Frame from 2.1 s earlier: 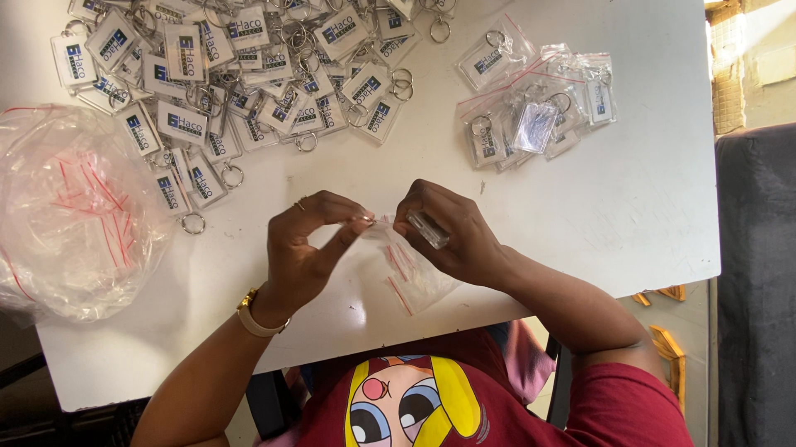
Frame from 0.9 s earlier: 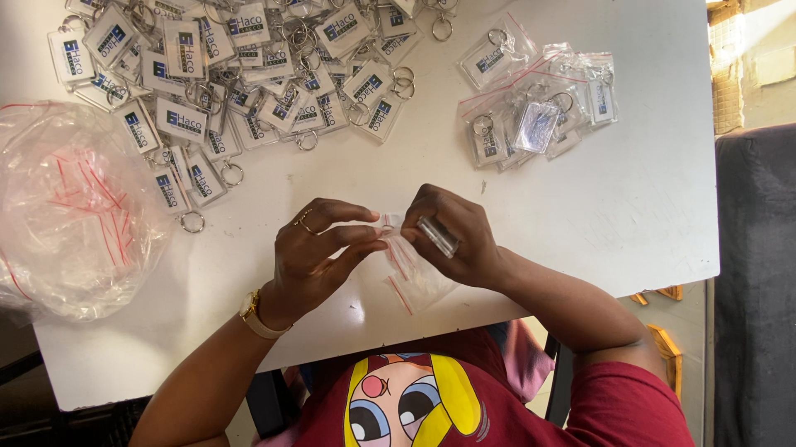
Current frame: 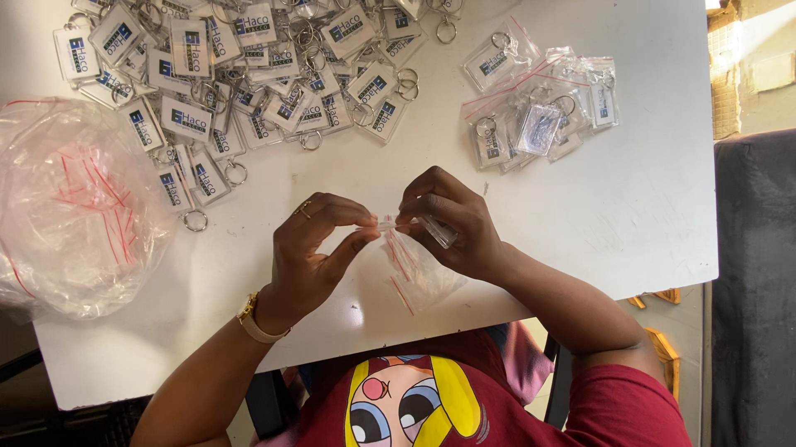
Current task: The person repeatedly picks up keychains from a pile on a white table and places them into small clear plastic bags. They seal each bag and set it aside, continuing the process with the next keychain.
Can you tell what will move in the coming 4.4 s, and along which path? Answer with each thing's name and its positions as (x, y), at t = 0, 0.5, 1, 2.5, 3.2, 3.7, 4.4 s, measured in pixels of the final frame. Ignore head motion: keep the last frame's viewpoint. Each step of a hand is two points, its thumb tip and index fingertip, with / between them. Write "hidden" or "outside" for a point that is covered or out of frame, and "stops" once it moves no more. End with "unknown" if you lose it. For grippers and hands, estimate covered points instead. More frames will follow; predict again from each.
small zip bag with a keychain inside: (387, 226) (390, 229) (389, 231) (639, 41) (601, 57) stops
small clear zip bag: hidden hidden hidden (414, 240) (386, 199) (379, 188) (387, 194)
acrylic logo keychain: (435, 231) (436, 232) (435, 236) (696, 76) (534, 155) (432, 204) (442, 196)
acrylic logo keychain: (440, 227) (441, 228) (440, 233) (699, 74) (537, 152) (436, 200) (446, 193)
left hand: (371, 227)/(373, 228) (378, 224)/(380, 230) (380, 228)/(372, 235) (401, 247)/(394, 246) (374, 227)/(362, 227) (371, 208)/(351, 192) (396, 230)/(394, 200)
right hand: (396, 224)/(398, 222) (397, 229)/(399, 225) (395, 237)/(398, 230) (674, 42)/(673, 56) (557, 87)/(539, 85) (400, 213)/(402, 201) (410, 203)/(411, 202)

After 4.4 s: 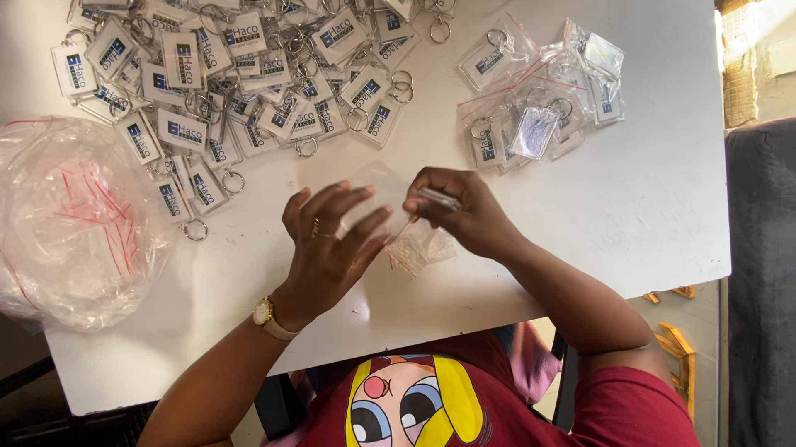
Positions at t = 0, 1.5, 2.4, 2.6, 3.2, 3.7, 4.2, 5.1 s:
small clear zip bag: (382, 199) (369, 206) (364, 190) (347, 181) (367, 190) (357, 186) (358, 200) (360, 224)
acrylic logo keychain: (438, 199) (422, 219) (414, 224) (412, 222) (387, 252) (397, 227) (393, 221) (350, 220)
acrylic logo keychain: (442, 196) (426, 215) (417, 220) (418, 218) (416, 238) (422, 221) (416, 221) (424, 222)
left hand: (392, 234)/(388, 205) (384, 229)/(384, 227) (360, 215)/(354, 215) (350, 206)/(343, 209) (370, 226)/(366, 225) (371, 227)/(369, 223) (370, 224)/(363, 229) (355, 221)/(353, 234)
right hand: (405, 206)/(407, 205) (380, 231)/(388, 222) (386, 229)/(379, 214) (402, 241)/(380, 208) (379, 269)/(396, 262) (381, 239)/(398, 235) (378, 231)/(392, 226) (392, 240)/(394, 213)

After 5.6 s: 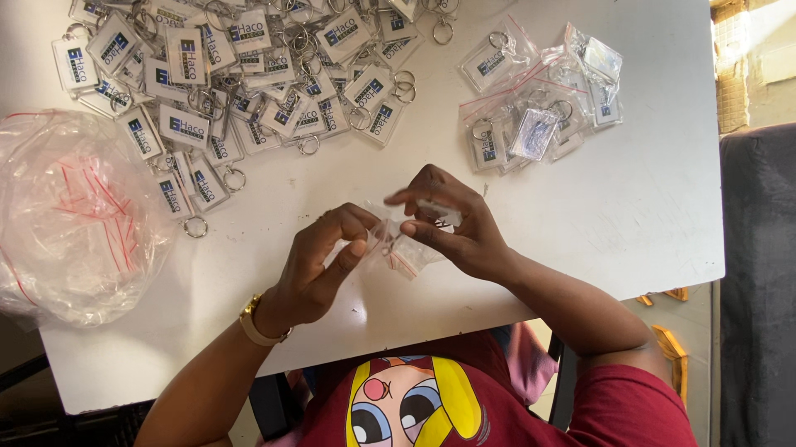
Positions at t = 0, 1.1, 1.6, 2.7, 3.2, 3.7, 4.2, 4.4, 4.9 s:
small clear zip bag: (377, 228) (382, 235) (385, 233) (389, 233) (480, 141) (528, 54) stops
acrylic logo keychain: (368, 232) (369, 243) (373, 241) (379, 239) (477, 143) (521, 62) stops
small clear zip bag: hidden (374, 223) (374, 223) (374, 223) (374, 223) (374, 223) (371, 231) (359, 222) (326, 198)
acrylic logo keychain: (438, 214) (434, 227) (438, 224) (446, 225) (559, 132) (633, 78) (506, 133) (438, 171) (438, 169)
left hand: (357, 238)/(361, 254) (377, 237)/(380, 248) (376, 237)/(375, 241) (371, 240)/(370, 244) (348, 219)/(346, 225) (342, 225)/(352, 222) (383, 256)/(368, 203) (351, 232)/(356, 202) (340, 204)/(317, 175)
right hand: (399, 223)/(389, 202) (392, 237)/(397, 234) (393, 235)/(398, 228) (402, 228)/(408, 227) (507, 124)/(509, 129) (602, 54)/(625, 66) (495, 133)/(496, 123) (420, 176)/(423, 167) (419, 172)/(415, 151)

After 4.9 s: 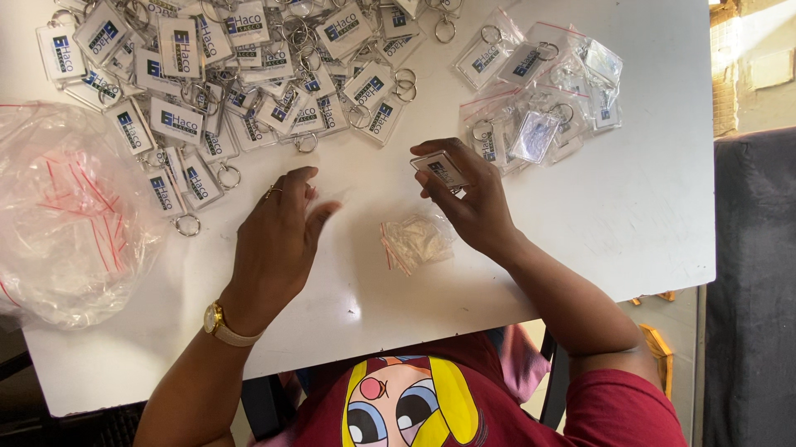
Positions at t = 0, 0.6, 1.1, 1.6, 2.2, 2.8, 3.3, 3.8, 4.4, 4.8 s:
small clear zip bag: (323, 199) (357, 199) (384, 231) (382, 215) (379, 215) (384, 238) (372, 215) (375, 213) (397, 215) (386, 211)
acrylic logo keychain: (439, 170) (443, 187) (418, 217) (432, 203) (425, 254) (416, 244) (414, 238) (417, 242) (417, 247) (408, 241)
left hand: (338, 204)/(315, 174) (347, 205)/(337, 193) (367, 232)/(367, 235) (361, 216)/(366, 211) (363, 220)/(355, 226) (382, 239)/(376, 245) (375, 231)/(374, 240) (376, 229)/(375, 240) (377, 236)/(379, 224) (356, 224)/(355, 214)
right hand: (420, 173)/(415, 151) (417, 180)/(409, 173) (387, 252)/(393, 215) (400, 214)/(396, 212) (390, 234)/(396, 235) (380, 246)/(386, 241) (378, 254)/(381, 237) (386, 237)/(382, 237) (386, 234)/(386, 234) (388, 245)/(384, 227)

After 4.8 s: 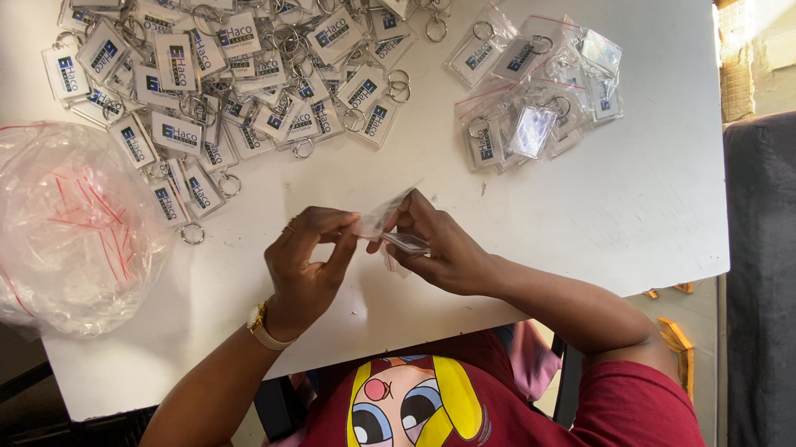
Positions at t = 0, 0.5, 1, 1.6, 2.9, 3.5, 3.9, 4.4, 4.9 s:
small clear zip bag: (384, 214) (376, 200) (360, 188) (353, 185) (386, 243) (390, 226) (384, 229) (382, 233) (379, 234)
acrylic logo keychain: (407, 243) (388, 261) (380, 251) (380, 219) (388, 245) (390, 228) (384, 232) (382, 235) (379, 237)
left hand: (355, 228)/(354, 218) (360, 227)/(362, 233) (351, 231)/(358, 229) (362, 240)/(366, 237) (374, 269)/(355, 222) (371, 230)/(371, 229) (364, 230)/(368, 227) (370, 233)/(372, 235) (363, 232)/(364, 234)
right hand: (387, 248)/(383, 230) (376, 268)/(382, 270) (374, 264)/(375, 258) (383, 246)/(383, 232) (406, 236)/(409, 235) (415, 206)/(417, 208) (397, 223)/(398, 217) (385, 234)/(389, 230) (390, 231)/(394, 228)

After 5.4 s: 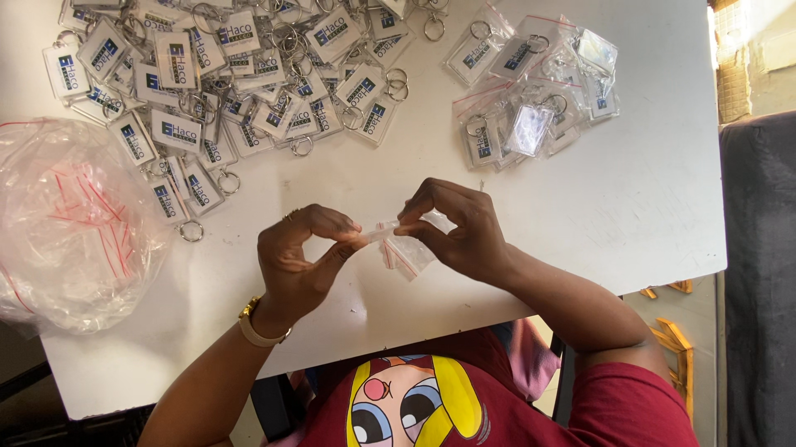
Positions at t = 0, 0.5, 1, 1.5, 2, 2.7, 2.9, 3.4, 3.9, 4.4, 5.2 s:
small clear zip bag: (379, 232) (457, 114) (546, 70) stops
acrylic logo keychain: (379, 235) (447, 122) (542, 72) stops
acrylic logo keychain: (359, 88) (359, 88) (359, 88) (359, 88) (359, 88) (389, 128) (397, 140) (418, 167) (420, 159) (425, 163) (379, 213)
acrylic logo keychain: (373, 119) (373, 119) (373, 119) (373, 119) (373, 119) (360, 129) (380, 153) (416, 188) (416, 188) (414, 184) (419, 189)
left hand: (362, 238)/(351, 244) (318, 194)/(336, 198) (319, 200)/(335, 204) (327, 192)/(327, 184) (358, 208)/(352, 186) (359, 217)/(353, 194) (365, 217)/(356, 193) (365, 216)/(359, 191) (361, 211)/(357, 189) (364, 210)/(358, 191) (368, 223)/(368, 207)
right hand: (396, 226)/(407, 223) (478, 115)/(489, 115) (630, 52)/(657, 42) (458, 119)/(453, 113) (386, 171)/(373, 144) (352, 155)/(357, 104) (371, 179)/(386, 136) (416, 145)/(423, 156) (435, 153)/(444, 151) (418, 185)/(422, 140) (404, 215)/(400, 180)

